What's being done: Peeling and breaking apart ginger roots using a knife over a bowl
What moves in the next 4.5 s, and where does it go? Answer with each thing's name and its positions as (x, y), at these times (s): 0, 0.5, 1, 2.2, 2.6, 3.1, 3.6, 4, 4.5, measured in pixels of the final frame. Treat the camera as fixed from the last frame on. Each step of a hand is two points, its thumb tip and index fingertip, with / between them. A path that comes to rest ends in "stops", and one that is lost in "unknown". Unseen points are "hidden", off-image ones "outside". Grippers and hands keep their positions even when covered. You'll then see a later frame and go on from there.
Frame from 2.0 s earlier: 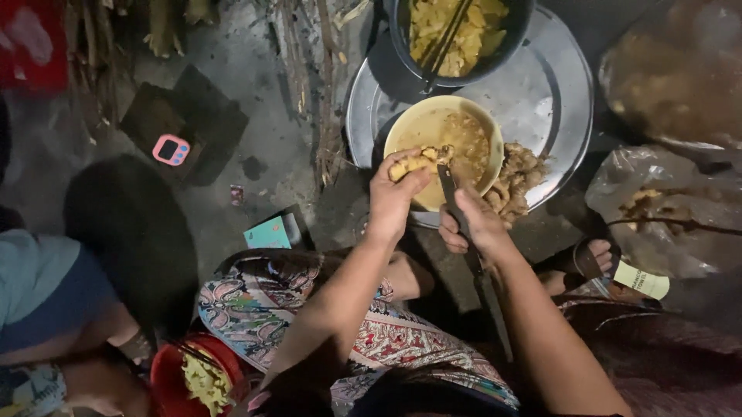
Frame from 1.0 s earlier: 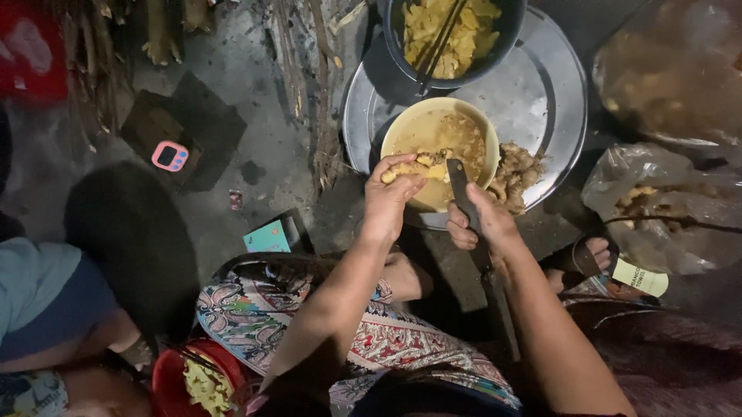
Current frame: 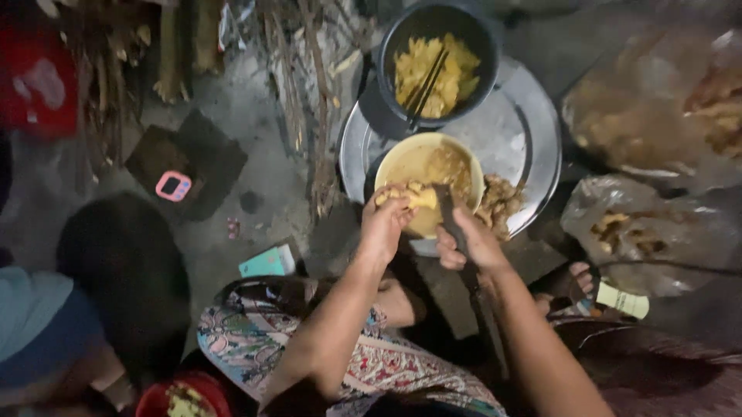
long dark knife: (473, 280) (464, 264) hidden (456, 291) (464, 296) (462, 309) (459, 311) (458, 316) (468, 310)
partly peeled ginger root: (409, 196) (377, 208) (364, 214) (384, 192) (391, 176) (401, 187) (405, 184) (414, 190) (420, 196)
left hand: (407, 198)/(399, 187) (382, 207)/(370, 201) (366, 217)/(356, 215) (379, 183)/(380, 177) (392, 172)/(390, 166) (403, 186)/(401, 174) (404, 192)/(403, 173) (418, 200)/(421, 190) (415, 202)/(416, 187)
right hand: (459, 186)/(453, 237) (422, 214)/(430, 234) (470, 159)/(486, 181) (432, 210)/(433, 208) (429, 237)/(443, 230) (441, 231)/(432, 201) (442, 226)/(416, 233) (439, 236)/(431, 195) (453, 228)/(436, 197)

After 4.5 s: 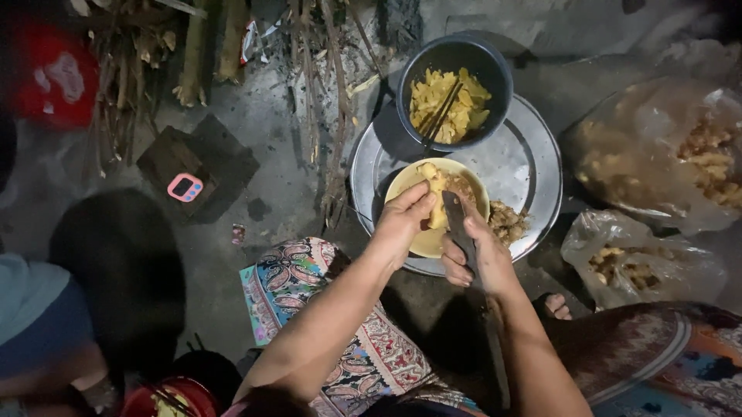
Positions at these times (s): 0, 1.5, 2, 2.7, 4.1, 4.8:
partly peeled ginger root: (435, 193) (445, 206) (445, 199) (441, 204) (441, 200) (441, 197)
left hand: (431, 197)/(432, 185) (441, 210)/(440, 197) (438, 207)/(436, 193) (433, 207)/(434, 196) (433, 209)/(439, 200) (427, 207)/(444, 188)
right hand: (472, 216)/(454, 191) (493, 206)/(457, 232) (470, 216)/(455, 185) (488, 206)/(458, 241) (489, 210)/(473, 254) (485, 207)/(463, 248)

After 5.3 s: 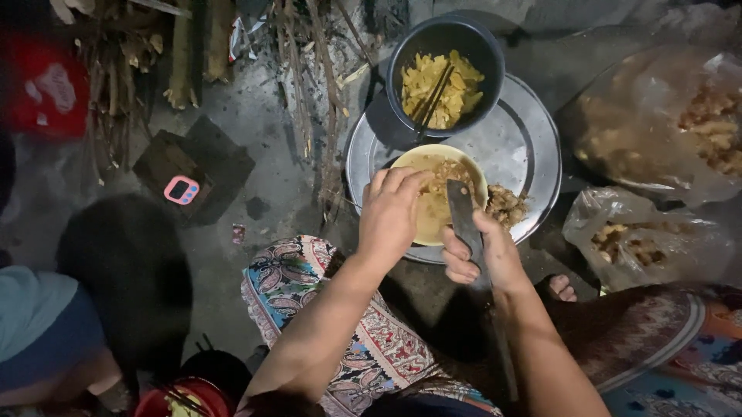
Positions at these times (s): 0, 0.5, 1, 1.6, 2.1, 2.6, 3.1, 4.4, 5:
partly peeled ginger root: (424, 188) hidden hidden (422, 192) (421, 193) (421, 190) (410, 180) (418, 188) (419, 185)
left hand: (416, 197)/(431, 176) (421, 199)/(428, 172) (421, 195)/(425, 173) (425, 203)/(416, 186) (422, 205)/(413, 191) (419, 200)/(414, 195) (422, 190)/(418, 163) (426, 198)/(422, 178) (426, 195)/(416, 173)
right hand: (486, 200)/(470, 248) (476, 209)/(442, 198) (479, 201)/(443, 214) (472, 203)/(440, 211) (464, 211)/(433, 203) (457, 210)/(438, 182) (470, 202)/(443, 181) (463, 207)/(442, 182) (461, 208)/(446, 175)

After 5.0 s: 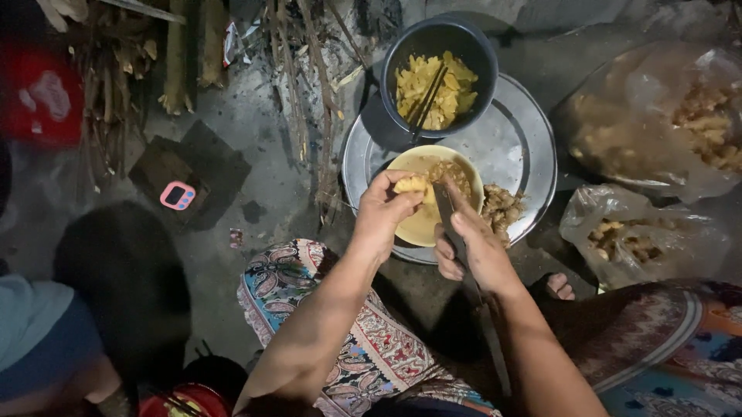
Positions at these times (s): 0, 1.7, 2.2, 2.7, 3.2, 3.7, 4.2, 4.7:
long dark knife: (477, 290) (473, 291) (477, 286) (475, 236) (477, 291) stops
partly peeled ginger root: (414, 188) (416, 188) (420, 181) (440, 173) (422, 187) (431, 189) stops
left hand: (422, 198)/(411, 176) (421, 195)/(394, 153) unknown
right hand: (456, 211)/(441, 177) (457, 212)/(444, 181) (455, 214)/(438, 193) (477, 205)/(470, 185) (461, 229)/(454, 188) (468, 224)/(457, 188) (461, 224)/(439, 204) (460, 223)/(443, 195)

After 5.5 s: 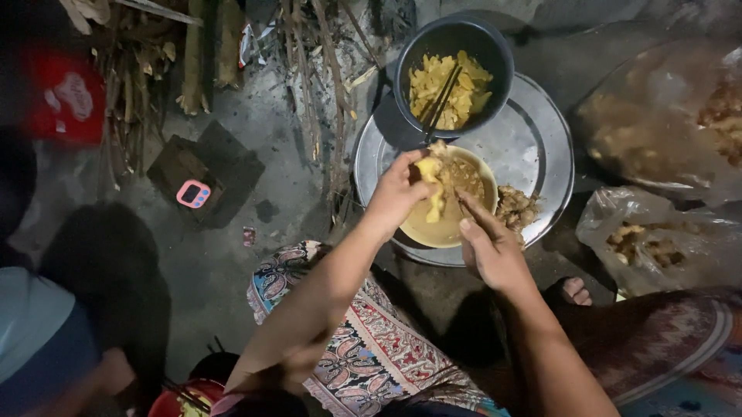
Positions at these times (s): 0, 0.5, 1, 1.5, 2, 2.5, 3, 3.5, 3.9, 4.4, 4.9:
partly peeled ginger root: (432, 182) (440, 200) (435, 210) (434, 216) (428, 212) (424, 215) (427, 201) (435, 198) stops
left hand: (437, 189)/(427, 154) (441, 204)/(438, 172) (443, 209)/(439, 182) (445, 208)/(439, 187) (442, 212)/(436, 189) (436, 210)/(431, 194) (433, 211)/(434, 189) (431, 209)/(433, 194) (432, 212)/(434, 194) (432, 212)/(434, 197) (425, 180)/(424, 192)
right hand: (469, 223)/(461, 194) (483, 208)/(460, 180) (481, 208)/(467, 177) (483, 207)/(468, 177) (473, 207)/(456, 185) (484, 196)/(470, 223) (476, 205)/(452, 221) (469, 210)/(450, 191) (475, 200)/(463, 226) (471, 206)/(453, 187) (475, 208)/(469, 179)

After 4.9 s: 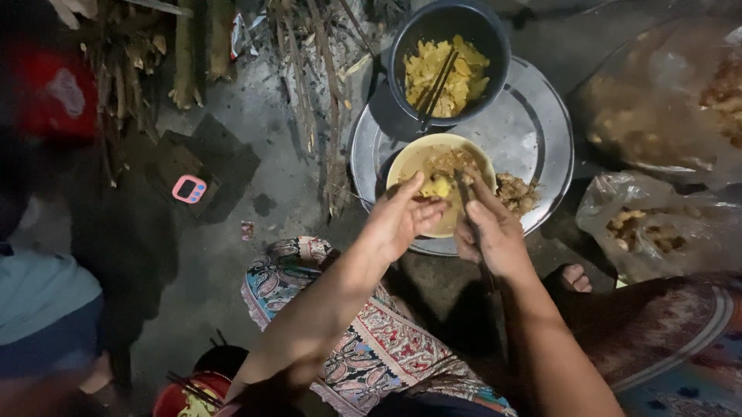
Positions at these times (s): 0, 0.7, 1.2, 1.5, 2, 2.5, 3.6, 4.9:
partly peeled ginger root: (432, 189) (405, 180) (406, 181) (411, 183) (406, 177) (405, 177) (402, 168) (405, 168)
left hand: (422, 172)/(422, 184) (419, 179)/(383, 168) (416, 177)/(389, 174) (415, 175)/(396, 177) (416, 173)/(396, 172) (417, 173)/(399, 174) (420, 181)/(401, 165) (410, 171)/(402, 157)
right hand: (473, 200)/(467, 170) (465, 198)/(450, 172) (480, 183)/(472, 228) (483, 187)/(476, 231) (466, 198)/(445, 180) (463, 205)/(452, 170) (458, 211)/(445, 184) (469, 190)/(462, 238)

